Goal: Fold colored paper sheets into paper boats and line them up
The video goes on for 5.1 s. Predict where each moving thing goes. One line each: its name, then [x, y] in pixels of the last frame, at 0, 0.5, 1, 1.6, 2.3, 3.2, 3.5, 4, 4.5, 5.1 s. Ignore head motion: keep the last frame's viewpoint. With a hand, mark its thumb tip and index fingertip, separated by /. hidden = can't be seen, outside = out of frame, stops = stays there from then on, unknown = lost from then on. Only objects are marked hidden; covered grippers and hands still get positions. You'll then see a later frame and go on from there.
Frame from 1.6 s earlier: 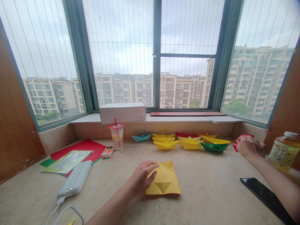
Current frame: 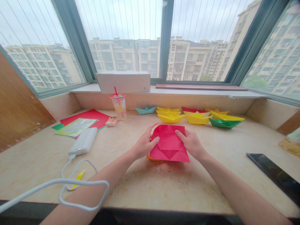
stack of creased golden-yellow paper sheets: [150, 153] [156, 157] [163, 162] stops
red origami paper: [169, 144] [168, 149] [160, 148] [163, 147] [165, 148] [163, 152] stops
yellow origami paper: [171, 118] [171, 118] [171, 118] [171, 118] [171, 118] [171, 127] [163, 133] [161, 133] [164, 131] [162, 127]
left hand: [161, 138]/[159, 123] [162, 149]/[167, 142] [158, 144]/[159, 138] [164, 151]/[163, 140] [164, 153]/[162, 140] [164, 143]/[158, 123] [164, 140]/[164, 129] [163, 143]/[159, 132] [159, 137]/[156, 127] [152, 132]/[155, 127]
right hand: [176, 130]/[173, 130] [171, 138]/[169, 128] [162, 151]/[162, 140] [161, 151]/[161, 139] [167, 142]/[165, 138] [178, 128]/[174, 129] [169, 137]/[164, 136] [173, 140]/[165, 143] [170, 139]/[170, 134] [178, 136]/[176, 136]

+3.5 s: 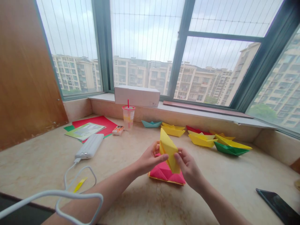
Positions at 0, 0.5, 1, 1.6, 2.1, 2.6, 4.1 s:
yellow origami paper: [169, 150] [167, 150] [170, 148] [168, 143] [172, 144] [176, 141] [172, 124]
left hand: [170, 157]/[170, 145] [169, 160]/[164, 148] [165, 153]/[162, 143] [159, 146]/[162, 142] [157, 143]/[158, 134] [162, 149]/[165, 143] [153, 134]/[152, 130]
right hand: [175, 154]/[170, 153] [179, 158]/[170, 160] [175, 157]/[175, 152] [183, 155]/[181, 155] [191, 143]/[190, 138] [189, 144]/[189, 137] [210, 136]/[213, 133]

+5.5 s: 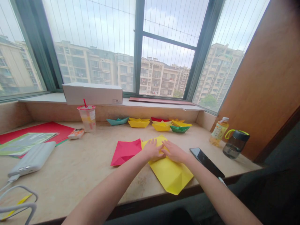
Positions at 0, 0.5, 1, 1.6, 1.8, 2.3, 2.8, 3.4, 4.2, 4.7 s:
yellow origami paper: [166, 165] [164, 160] [164, 156] [167, 157] [163, 155] [157, 155] stops
yellow origami paper: [162, 128] [162, 128] [162, 128] [162, 128] [162, 128] [159, 127] [140, 131] [137, 141] [138, 143] [132, 163]
left hand: [166, 156]/[163, 146] [154, 150]/[152, 141] [152, 145]/[152, 139] [152, 144]/[153, 138] [145, 140]/[148, 135] [126, 144]/[127, 148] [129, 142]/[128, 131] [125, 138]/[130, 132] [119, 133]/[123, 131] unknown
right hand: [162, 150]/[161, 144] [157, 146]/[160, 142] [151, 153]/[153, 145] [145, 173]/[146, 156] [147, 162]/[147, 156] [154, 128]/[155, 124] [137, 137]/[135, 135] [140, 144]/[137, 137] [143, 137]/[138, 136] [131, 147]/[126, 149]

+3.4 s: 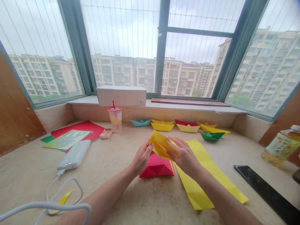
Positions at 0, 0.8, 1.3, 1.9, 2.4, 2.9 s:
yellow origami paper: [163, 145] [163, 148] [157, 170] [161, 146] [165, 143] [161, 149]
left hand: [155, 143]/[158, 136] [148, 137]/[152, 135] unknown
right hand: [170, 151]/[165, 141] [175, 144]/[168, 141] [162, 155]/[155, 155] [177, 140]/[172, 137] [188, 135]/[182, 130] [185, 136]/[181, 133]

